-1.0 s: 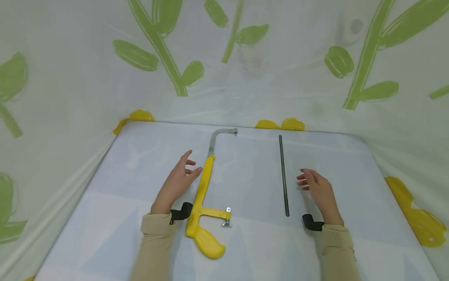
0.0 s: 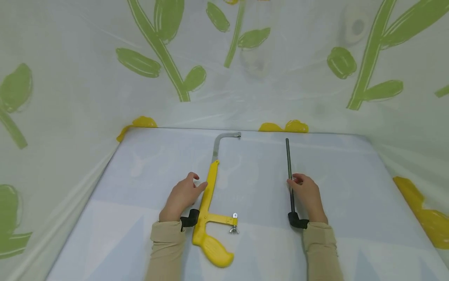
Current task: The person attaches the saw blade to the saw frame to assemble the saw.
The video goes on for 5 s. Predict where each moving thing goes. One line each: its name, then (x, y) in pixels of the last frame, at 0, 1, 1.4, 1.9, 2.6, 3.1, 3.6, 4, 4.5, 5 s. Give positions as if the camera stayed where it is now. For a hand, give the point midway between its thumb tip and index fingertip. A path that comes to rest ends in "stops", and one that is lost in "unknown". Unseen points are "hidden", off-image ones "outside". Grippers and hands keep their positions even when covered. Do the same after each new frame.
thin metal saw blade: (290, 176) (283, 172) (281, 172) (281, 172) (285, 164) (271, 168) (250, 174) (242, 174) stops
left hand: (201, 182) (209, 190) stops
right hand: (291, 178) (296, 187) (296, 189) (294, 190) (286, 177) (269, 176) (248, 181) (241, 181) stops

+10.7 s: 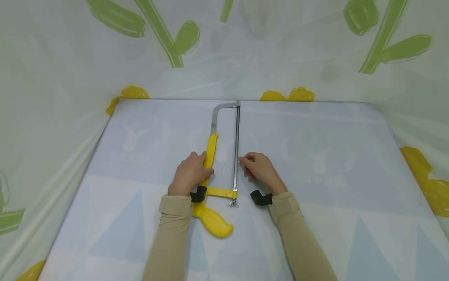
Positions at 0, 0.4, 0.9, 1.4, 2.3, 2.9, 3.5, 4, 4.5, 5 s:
right hand: (238, 163) (231, 168) (236, 191) (236, 212) (232, 217) stops

